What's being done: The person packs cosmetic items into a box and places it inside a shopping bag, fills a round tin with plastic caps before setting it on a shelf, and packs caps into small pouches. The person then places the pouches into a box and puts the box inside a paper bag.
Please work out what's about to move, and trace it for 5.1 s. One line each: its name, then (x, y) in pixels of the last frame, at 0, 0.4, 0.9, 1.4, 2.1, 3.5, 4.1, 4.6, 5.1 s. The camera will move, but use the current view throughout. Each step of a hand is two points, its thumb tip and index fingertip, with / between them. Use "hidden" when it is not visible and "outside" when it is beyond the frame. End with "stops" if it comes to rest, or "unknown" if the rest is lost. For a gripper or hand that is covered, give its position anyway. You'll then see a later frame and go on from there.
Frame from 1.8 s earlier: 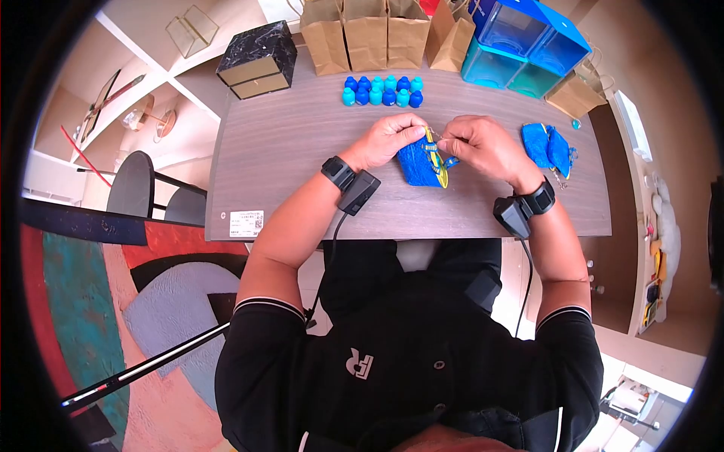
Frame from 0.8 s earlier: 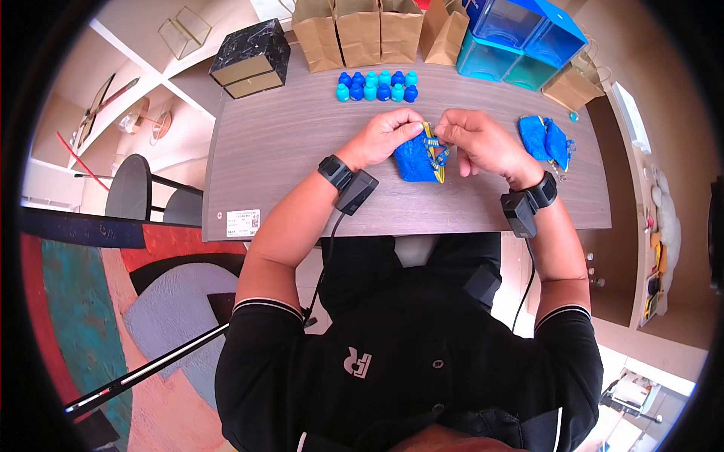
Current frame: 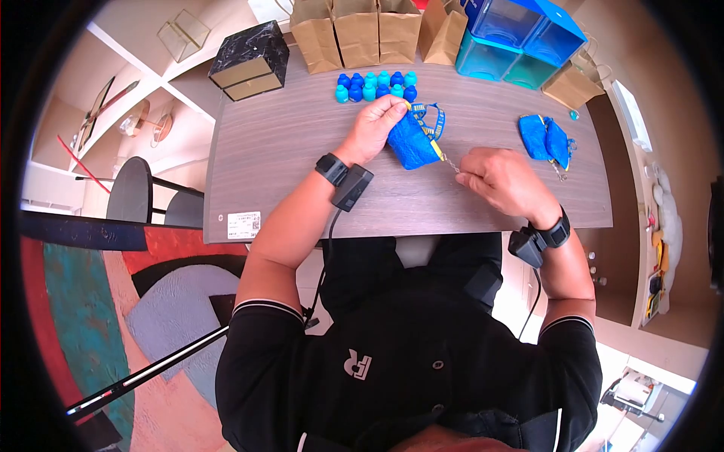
small blue zip pouch with yellow trim: (413, 139) (445, 163) (451, 169) (444, 170) stops
small blue zip pouch with yellow trim: (558, 141) (558, 141) (556, 143) (564, 124) (416, 109) (404, 125) (408, 119) (405, 121) (399, 118)
dark blue plastic cap: (409, 94) (409, 94) (409, 94) (409, 94) hidden (416, 89) (428, 124) hidden hidden
left hand: (408, 110)/(416, 115) (426, 144)/(426, 133) (437, 171)/(436, 143) (425, 135)/(427, 123) (372, 83)/(425, 91) (370, 95)/(415, 107) (381, 99)/(414, 101) (379, 94)/(410, 93) (368, 83)/(410, 87)
right hand: (464, 177)/(472, 173) (514, 160)/(515, 159) (564, 148)/(572, 160) (582, 124)/(582, 133) (440, 132)/(452, 132) (422, 91)/(419, 81) (433, 134)/(435, 120) (430, 141)/(427, 128) (424, 139)/(419, 126)

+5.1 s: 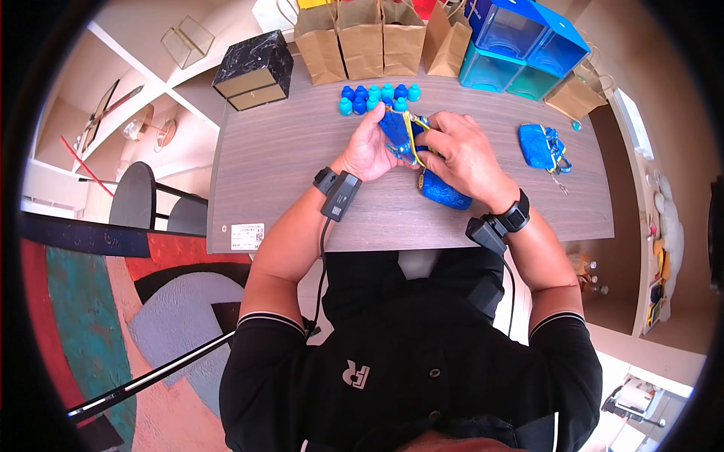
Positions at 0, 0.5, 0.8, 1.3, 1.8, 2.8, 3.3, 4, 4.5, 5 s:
small blue zip pouch with yellow trim: (403, 134) (352, 102) (343, 101) (350, 105) (358, 108) (336, 101) (342, 105) (326, 94) (332, 95) (355, 96)
turquoise plastic cap: (400, 105) (400, 105) (400, 105) (407, 114) (369, 106) hidden hidden hidden hidden hidden
dark blue plastic cap: (387, 106) (387, 106) (387, 106) (387, 106) (387, 104) (386, 101) (346, 95) hidden hidden hidden
turquoise plastic cap: (414, 93) (414, 93) (414, 93) (414, 93) (414, 93) (414, 93) (414, 93) (414, 93) (411, 80) (367, 83)
left hand: (372, 99)/(414, 102) (296, 90)/(353, 79) (292, 90)/(345, 80) (296, 89)/(354, 81) (310, 89)/(368, 81) (282, 89)/(339, 75) (298, 87)/(348, 78) (274, 89)/(331, 70) (280, 87)/(338, 70) (328, 91)/(368, 80)
right hand: (428, 155)/(423, 142) (441, 174)/(442, 161) (418, 120)/(415, 105) (415, 112)/(414, 105) (383, 109)/(387, 97) (391, 101)/(392, 95) (357, 104)/(348, 87) (410, 72)/(409, 64) (418, 85)/(420, 78) (373, 97)/(382, 90)

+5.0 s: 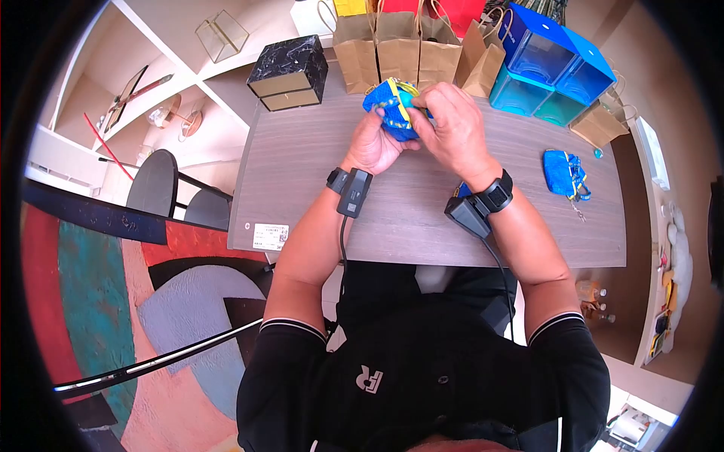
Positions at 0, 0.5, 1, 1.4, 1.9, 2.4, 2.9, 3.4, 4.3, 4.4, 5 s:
small blue zip pouch with yellow trim: (391, 110) (393, 109) (414, 131) (425, 151) (430, 163) (432, 167) (429, 177) (429, 176) (456, 189) (465, 211) (491, 181)
left hand: (366, 103)/(405, 95) (378, 105)/(401, 90) (390, 109)/(400, 94) (411, 119)/(416, 114) (425, 127)/(429, 118) (430, 138)/(429, 136) (431, 142)/(433, 141) (434, 140)/(434, 139) (434, 138)/(439, 144) (434, 139)/(439, 146) (444, 153)/(446, 155)
right hand: (410, 114)/(420, 107) (410, 126)/(418, 112) (434, 128)/(430, 111) (438, 146)/(433, 130) (445, 148)/(441, 139) (448, 146)/(437, 135) (438, 149)/(441, 152) (450, 168)/(462, 169) (463, 200)/(478, 201) (473, 217)/(487, 216) (548, 164)/(559, 161)

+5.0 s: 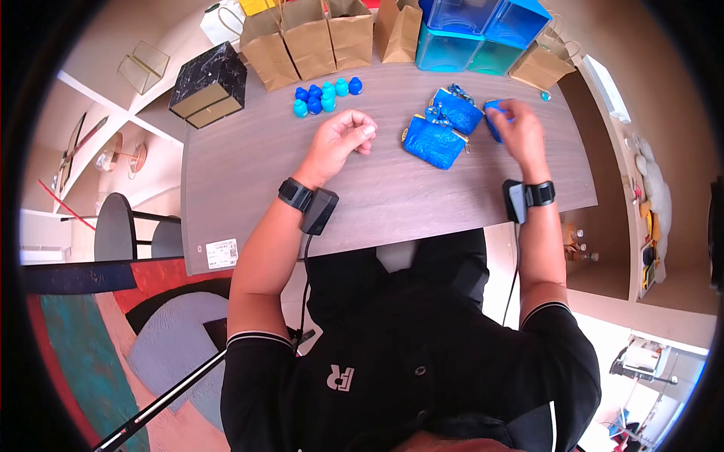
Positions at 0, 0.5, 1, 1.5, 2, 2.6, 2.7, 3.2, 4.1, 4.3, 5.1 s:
small blue zip pouch with yellow trim: (497, 120) (507, 120) (381, 127) (290, 104) (267, 102) (301, 108) (304, 109) (302, 111) (311, 106) (309, 104) (286, 92)
dark blue plastic cap: (355, 86) (355, 86) (355, 86) (355, 86) (356, 88) (324, 86) (328, 95) hidden hidden hidden hidden
left hand: (369, 127)/(373, 129) (368, 125)/(371, 129) (350, 116)/(364, 101) (254, 96)/(280, 81) (229, 101)/(252, 81) (263, 98)/(290, 84) (270, 98)/(297, 83) (285, 98)/(304, 85) (318, 105)/(313, 83) (298, 98)/(301, 84) (277, 90)/(300, 68)
right hand: (489, 114)/(502, 109) (513, 121)/(524, 123) (408, 132)/(419, 126) (382, 102)/(379, 83) (360, 85)/(360, 79) (341, 84)/(338, 69) (340, 94)/(336, 78) (339, 106)/(334, 92) (338, 95)/(335, 83) (343, 99)/(341, 92) (321, 89)/(319, 79)

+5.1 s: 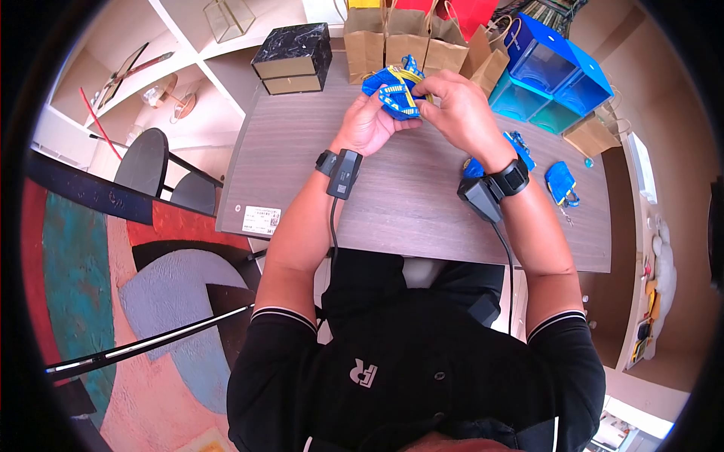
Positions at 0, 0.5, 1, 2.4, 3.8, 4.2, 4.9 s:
small blue zip pouch with yellow trim: (395, 90) (351, 80) (359, 88) (349, 94) (347, 87) (345, 88) (369, 97)
left hand: (378, 85)/(400, 74) (312, 73)/(345, 64) (314, 74)/(356, 72) (303, 76)/(342, 81) (307, 75)/(346, 74) (303, 77)/(342, 76) (335, 74)/(367, 75)
right hand: (419, 100)/(418, 90) (415, 114)/(411, 103) (418, 116)/(418, 109) (398, 114)/(395, 101) (390, 75)/(387, 63) (382, 112)/(382, 102) (398, 98)/(399, 91)

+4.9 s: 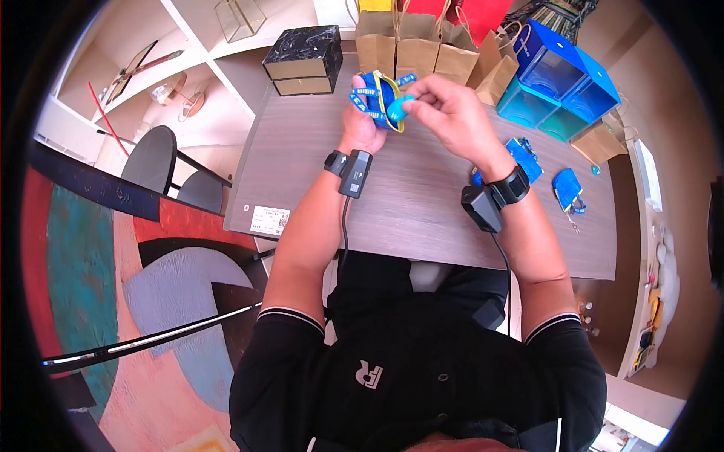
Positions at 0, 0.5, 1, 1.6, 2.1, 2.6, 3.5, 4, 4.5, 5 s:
small blue zip pouch with yellow trim: (381, 101) (388, 101) (394, 102) (441, 134) (441, 164) (442, 179) (441, 176) (445, 178) (442, 174) (444, 168)
left hand: (348, 77)/(379, 79) (352, 82)/(391, 85) (357, 83)/(397, 85) (414, 111)/(425, 104) (436, 139)/(440, 133) (443, 159)/(446, 153) (444, 157)/(443, 153) (450, 160)/(456, 153) (447, 150)/(449, 149) (444, 145)/(447, 143)
right hand: (411, 102)/(412, 96) (403, 103)/(409, 95) (403, 115)/(415, 122) (458, 121)/(464, 132) (464, 145)/(451, 123) (458, 160)/(454, 148) (468, 166)/(472, 158) (468, 159)/(470, 150) (475, 167)/(476, 158) (475, 194)/(473, 183)

